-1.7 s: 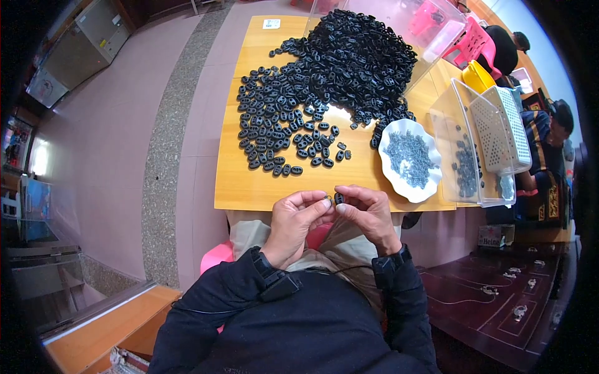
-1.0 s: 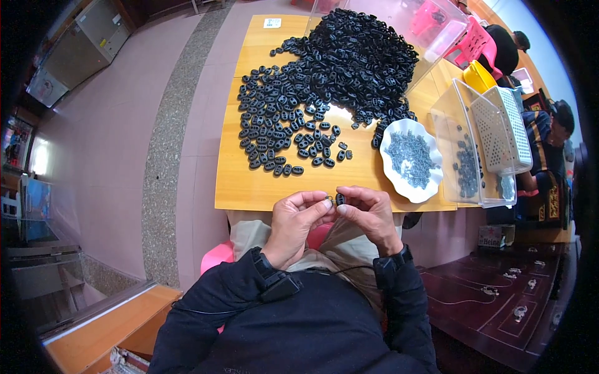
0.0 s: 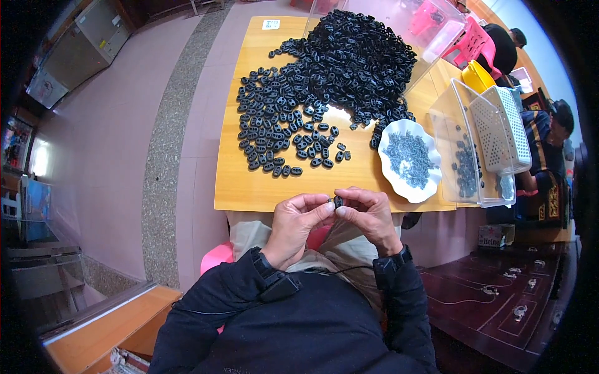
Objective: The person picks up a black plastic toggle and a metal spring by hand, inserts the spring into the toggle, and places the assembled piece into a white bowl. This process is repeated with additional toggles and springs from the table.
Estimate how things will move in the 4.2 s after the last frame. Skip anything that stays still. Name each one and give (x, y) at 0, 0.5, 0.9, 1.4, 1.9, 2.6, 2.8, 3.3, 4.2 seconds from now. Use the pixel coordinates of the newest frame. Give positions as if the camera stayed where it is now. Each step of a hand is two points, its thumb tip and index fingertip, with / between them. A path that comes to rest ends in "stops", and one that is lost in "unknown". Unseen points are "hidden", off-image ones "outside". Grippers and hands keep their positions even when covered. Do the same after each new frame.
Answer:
black oval toggle body: (339, 202) (339, 202) (340, 204) (340, 208) (338, 203) (490, 171) hidden hidden hidden
small black toggle plunger: (347, 155) (347, 155) (347, 155) (347, 155) (347, 155) (347, 155) (347, 155) (347, 155) (341, 209)
left hand: (327, 205)/(329, 199) (327, 204)/(331, 199) (327, 205)/(331, 201) (329, 208)/(333, 204) (330, 205)/(336, 205) (333, 210)/(336, 214) (333, 209)/(336, 211) stops
right hand: (339, 212)/(336, 194) (341, 211)/(337, 194) (341, 213)/(337, 196) (343, 218)/(339, 201) (339, 213)/(334, 195) (487, 183)/(494, 171) (488, 182)/(494, 175) (401, 173)/(401, 164) (351, 211)/(353, 197)

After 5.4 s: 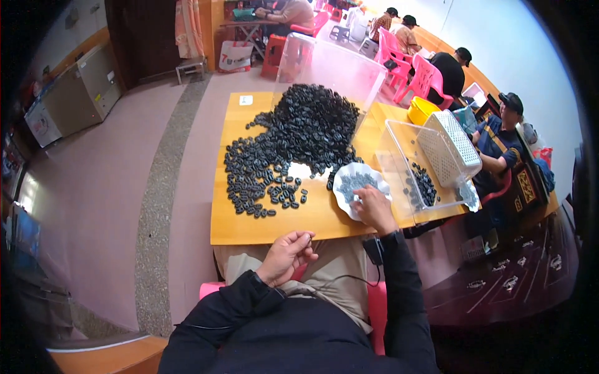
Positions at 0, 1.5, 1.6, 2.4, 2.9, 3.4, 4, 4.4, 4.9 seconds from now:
right hand: (356, 202)/(357, 195) (319, 239)/(317, 237) stops

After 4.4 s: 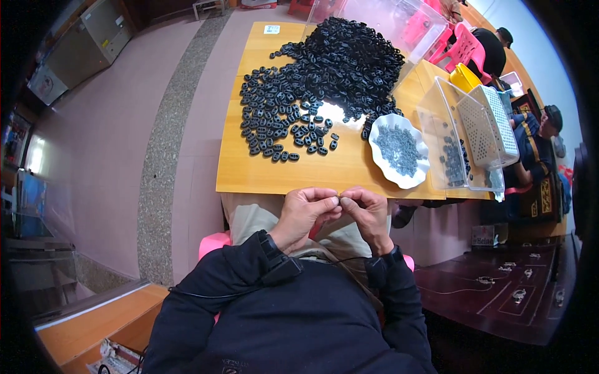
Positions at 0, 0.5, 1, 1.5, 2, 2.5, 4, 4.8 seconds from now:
small black toggle plunger: (337, 198) (338, 196) (336, 197) (337, 198) (337, 199) (337, 197) (321, 182) (321, 183)
black oval toggle body: (323, 151) (323, 151) (323, 151) (323, 151) (323, 151) (323, 151) (333, 172) (344, 171)
right hand: (344, 199)/(341, 198) (345, 197)/(341, 197) (344, 198)/(341, 196) (344, 199)/(341, 198) (344, 203)/(344, 201) (343, 200)/(342, 197) (338, 178)/(340, 171) (342, 181)/(341, 170)

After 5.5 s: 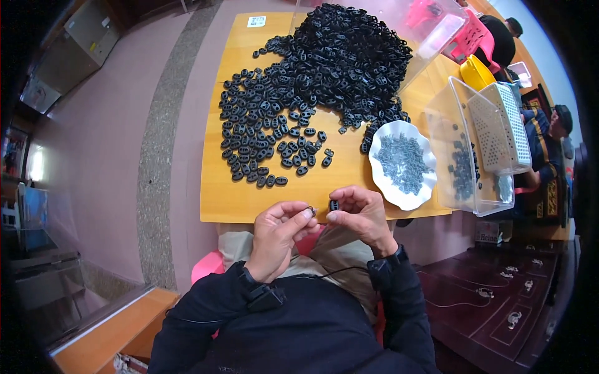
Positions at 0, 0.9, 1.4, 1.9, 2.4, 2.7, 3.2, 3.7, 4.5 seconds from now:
black oval toggle body: (333, 205) (330, 202) (326, 205) (321, 205) (321, 205) (321, 206) (317, 209) (318, 209) (323, 221)
left hand: (304, 212)/(305, 206) (305, 213)/(306, 207) (304, 212)/(305, 206) (306, 214)/(307, 207) (307, 215)/(307, 209) (307, 214)/(307, 209) (308, 215)/(308, 209) (310, 217)/(309, 210) (321, 229)/(323, 216)
right hand: (331, 215)/(332, 198) (333, 209)/(327, 194) (331, 208)/(326, 197) (330, 209)/(324, 199) (331, 208)/(326, 201) (330, 209)/(326, 202) (328, 211)/(323, 205) (328, 211)/(323, 205) (333, 222)/(328, 219)

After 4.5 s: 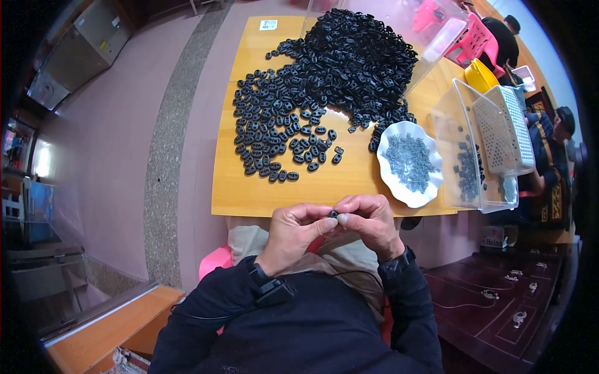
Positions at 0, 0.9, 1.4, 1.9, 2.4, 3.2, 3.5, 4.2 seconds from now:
black oval toggle body: (333, 214) (462, 175) hidden hidden hidden hidden hidden hidden
small black toggle plunger: (339, 151) (339, 151) (339, 151) (344, 156) (341, 177) (335, 216) stops
left hand: (331, 223)/(333, 211) (327, 211)/(328, 206) (326, 210)/(329, 205) unknown
right hand: (343, 217)/(338, 214) (469, 182)/(467, 174) (368, 176)/(367, 167) (349, 162)/(350, 157) (333, 206)/(332, 202) (400, 172)/(403, 169) stops

